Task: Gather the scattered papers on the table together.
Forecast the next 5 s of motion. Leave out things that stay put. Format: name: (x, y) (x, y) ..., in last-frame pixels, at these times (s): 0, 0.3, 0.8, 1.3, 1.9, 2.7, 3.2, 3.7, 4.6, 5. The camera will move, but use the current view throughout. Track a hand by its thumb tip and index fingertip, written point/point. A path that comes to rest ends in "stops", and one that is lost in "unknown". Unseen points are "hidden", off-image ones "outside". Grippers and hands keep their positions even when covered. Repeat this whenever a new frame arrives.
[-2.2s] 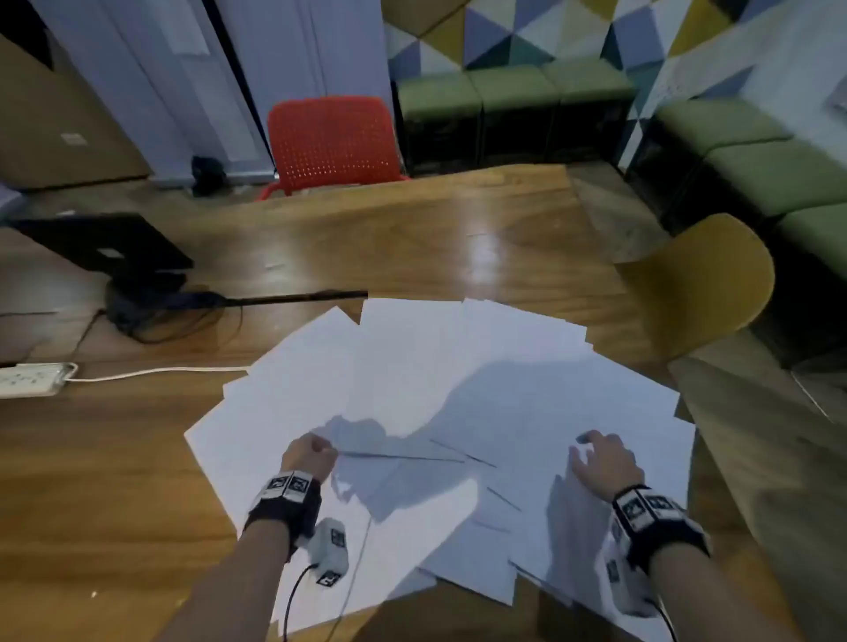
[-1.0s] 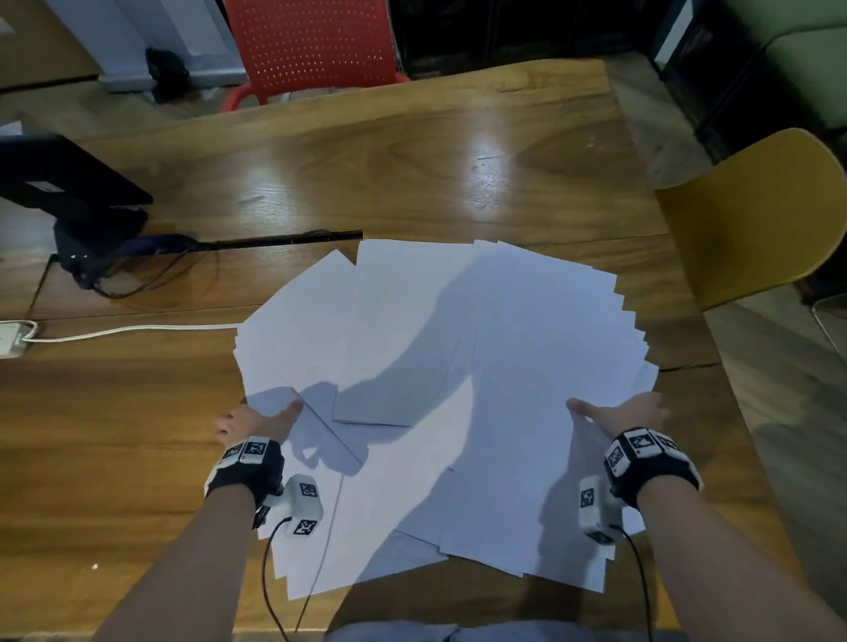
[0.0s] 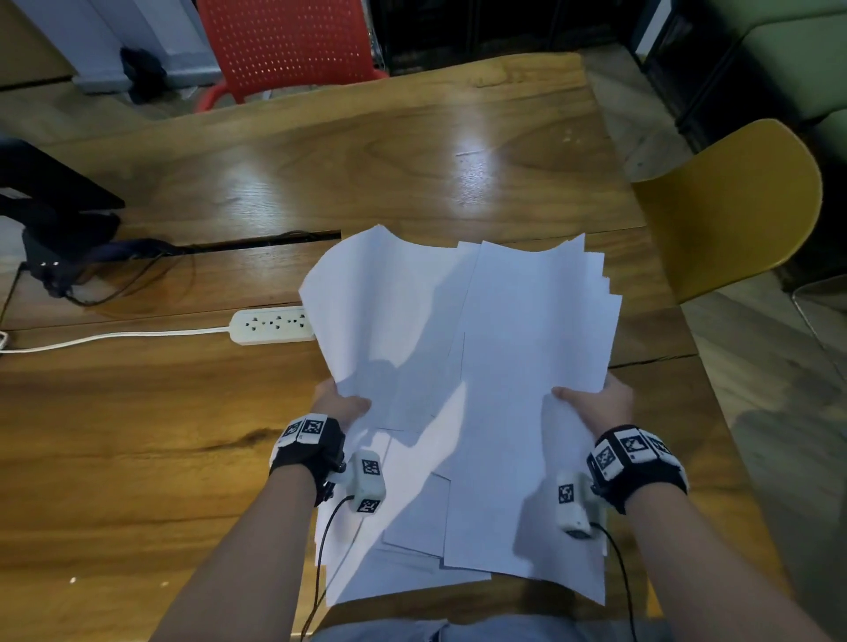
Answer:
stack of white papers: (463, 410) (450, 416) (449, 415) (451, 413) (480, 378) (514, 299) (460, 392) (454, 417) (430, 413) (445, 391)
left hand: (367, 404)/(355, 389) (337, 414)/(328, 397) (332, 417)/(330, 400) (341, 409)/(330, 395) (304, 396)/(294, 389) (380, 387)/(358, 373) (339, 340)/(339, 364) (385, 379)/(369, 375) (343, 398)/(343, 384) (354, 398)/(354, 385)
right hand: (548, 392)/(570, 382) (555, 382)/(598, 376) (543, 414)/(596, 415) (544, 402)/(556, 396) (680, 376)/(671, 353) (653, 273)/(648, 254) (570, 352)/(558, 337) (579, 397)/(616, 397) (627, 334)/(629, 325) (595, 258)/(601, 250)

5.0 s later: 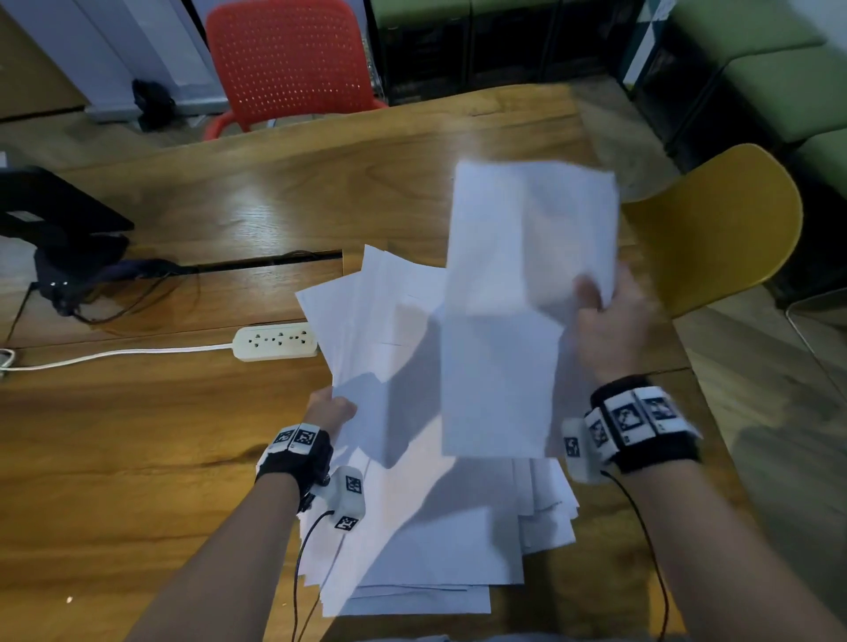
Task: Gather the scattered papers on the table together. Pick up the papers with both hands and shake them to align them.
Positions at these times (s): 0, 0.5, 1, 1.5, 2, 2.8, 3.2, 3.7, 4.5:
stack of white papers: (443, 404) (437, 431) (468, 418) (503, 188) (499, 216) (481, 222) (498, 251) (505, 249) (488, 259)
left hand: (354, 412)/(354, 400) (394, 409)/(377, 401) (398, 410)/(392, 394) (400, 300)/(394, 290) (405, 298)/(372, 299) (407, 295)/(372, 290) (424, 317)/(407, 275) (420, 299)/(404, 259) (406, 286)/(393, 252)
right hand: (585, 274)/(590, 267) (499, 379)/(545, 362) (524, 413)/(554, 410) (577, 304)/(583, 285) (562, 317)/(567, 300) (572, 315)/(587, 266) (542, 319)/(565, 273) (560, 302)/(579, 266) (540, 306)/(553, 271)

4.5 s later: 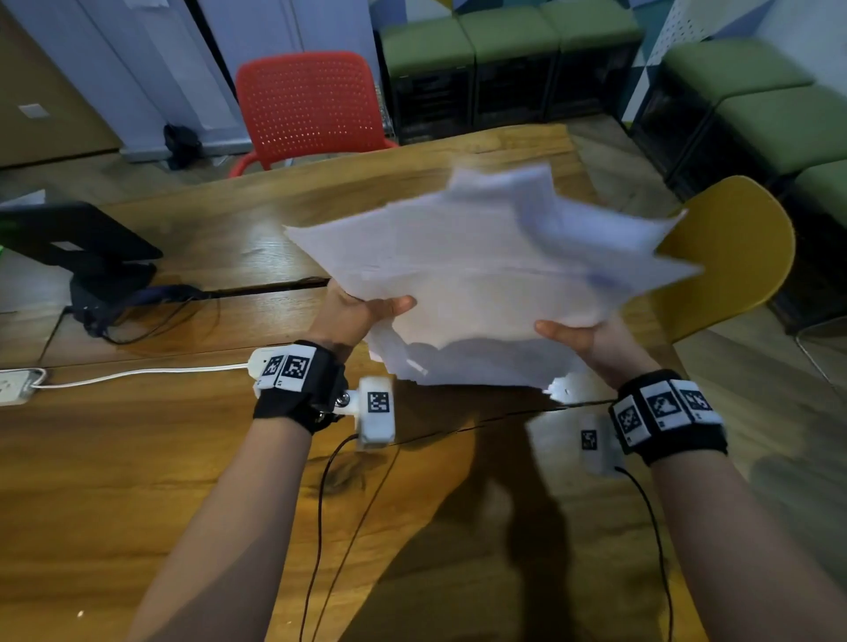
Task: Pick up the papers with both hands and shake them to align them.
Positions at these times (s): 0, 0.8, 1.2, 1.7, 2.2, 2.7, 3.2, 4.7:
stack of white papers: (487, 281) (490, 295) (478, 276) (489, 280) (491, 287) (514, 298) (493, 300) (503, 295)
left hand: (411, 305)/(400, 275) (427, 304)/(402, 275) (431, 305)/(401, 271) (408, 314)/(409, 300) (409, 295)/(402, 276) (477, 186)/(436, 191) (422, 282)/(391, 262) (446, 333)/(429, 317)
right hand: (537, 325)/(549, 293) (542, 336)/(553, 314) (538, 327)/(536, 309) (529, 335)/(537, 308) (539, 332)/(550, 289) (528, 338)/(540, 294) (544, 306)/(549, 285) (522, 342)/(534, 341)

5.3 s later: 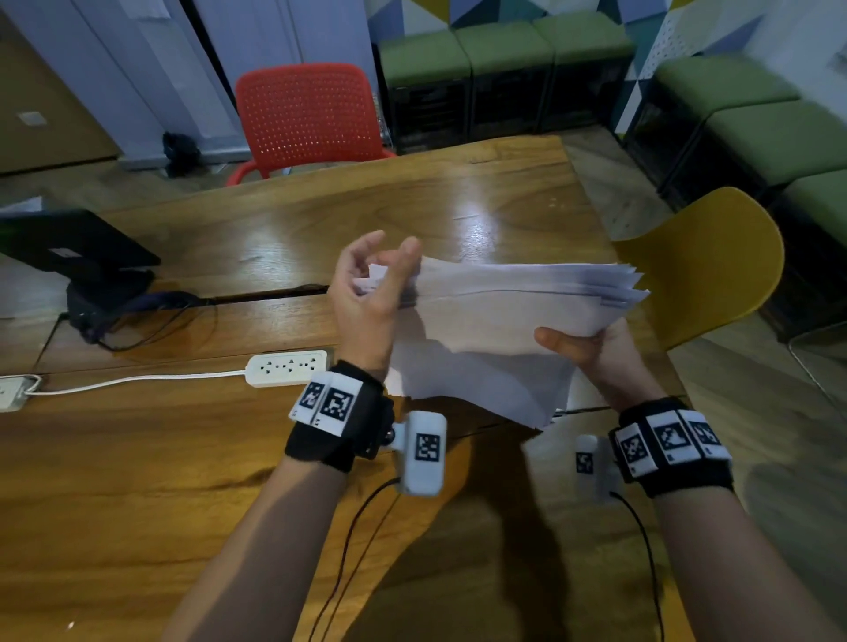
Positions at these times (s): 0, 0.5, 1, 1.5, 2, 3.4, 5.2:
stack of white papers: (492, 331) (491, 338) (497, 319) (487, 319) (497, 322) (478, 297) (466, 310)
left hand: (413, 246)/(387, 235) (409, 245)/(370, 244) (434, 304)/(386, 268) (442, 282)/(390, 260) (459, 231)/(369, 233) (412, 309)/(403, 290) (423, 307)/(413, 324)
right hand: (538, 334)/(545, 300) (529, 347)/(539, 309) (555, 318)/(553, 314) (531, 329)/(539, 301) (532, 331)/(541, 303) (545, 314)/(580, 261) (543, 326)/(544, 308)

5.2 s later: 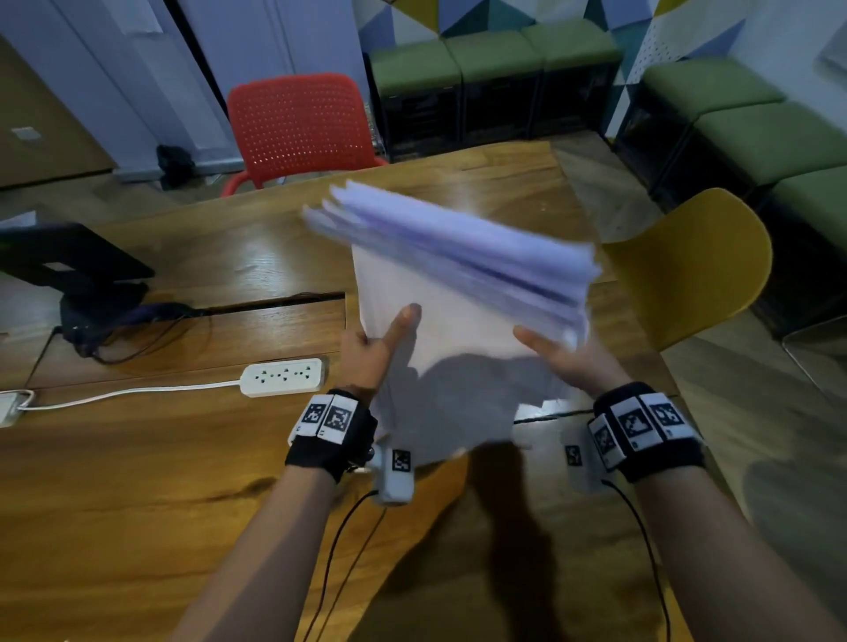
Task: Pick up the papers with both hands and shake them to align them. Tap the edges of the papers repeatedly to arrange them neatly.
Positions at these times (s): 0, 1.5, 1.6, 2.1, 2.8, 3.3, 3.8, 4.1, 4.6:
stack of white papers: (457, 315) (478, 328) (478, 330) (475, 334) (476, 335) (456, 345) (451, 320) (471, 292) (461, 330)
left hand: (414, 313)/(404, 331) (408, 251)/(376, 255) (408, 251)/(375, 253) (417, 338)/(402, 312) (421, 321)/(410, 305) (443, 300)/(439, 304) (345, 287)/(343, 276) (370, 326)/(365, 298) (370, 313)/(356, 320)
right hand: (533, 329)/(534, 312) (528, 308)/(580, 237) (538, 299)/(558, 234) (552, 312)/(593, 249) (510, 350)/(523, 316) (496, 336)/(503, 338) (548, 366)/(551, 343) (552, 337)/(561, 315) (548, 340)/(565, 290)

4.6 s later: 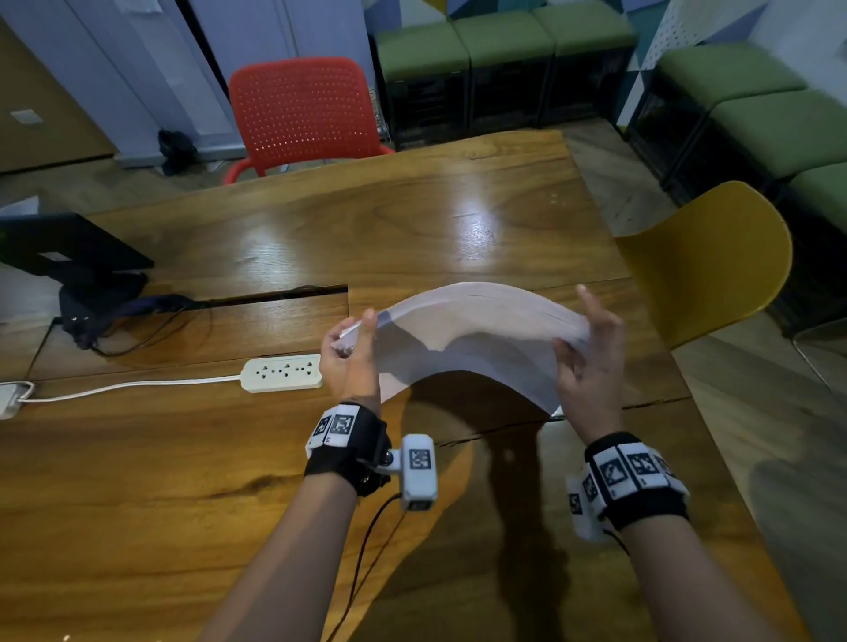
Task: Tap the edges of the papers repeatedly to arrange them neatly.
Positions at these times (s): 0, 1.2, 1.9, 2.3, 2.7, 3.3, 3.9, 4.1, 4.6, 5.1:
stack of white papers: (468, 331) (468, 344) (478, 352) (479, 340) (473, 327) (469, 354) (468, 359) (471, 360) (476, 347) (474, 344)
left hand: (374, 312)/(359, 318) (380, 339)/(367, 327) (385, 355)/(387, 341) (361, 336)/(358, 325) (388, 345)/(381, 336) (388, 362)/(368, 338) (380, 354)/(374, 344) (374, 357)/(367, 345) (401, 379)/(388, 361) (398, 371)/(386, 348)
right hand: (559, 342)/(579, 291) (580, 340)/(582, 309) (591, 357)/(584, 340) (571, 352)/(578, 334) (546, 360)/(546, 352) (565, 350)/(578, 309) (575, 352)/(586, 314) (560, 366)/(597, 312) (557, 386)/(565, 343) (542, 356)/(555, 338)

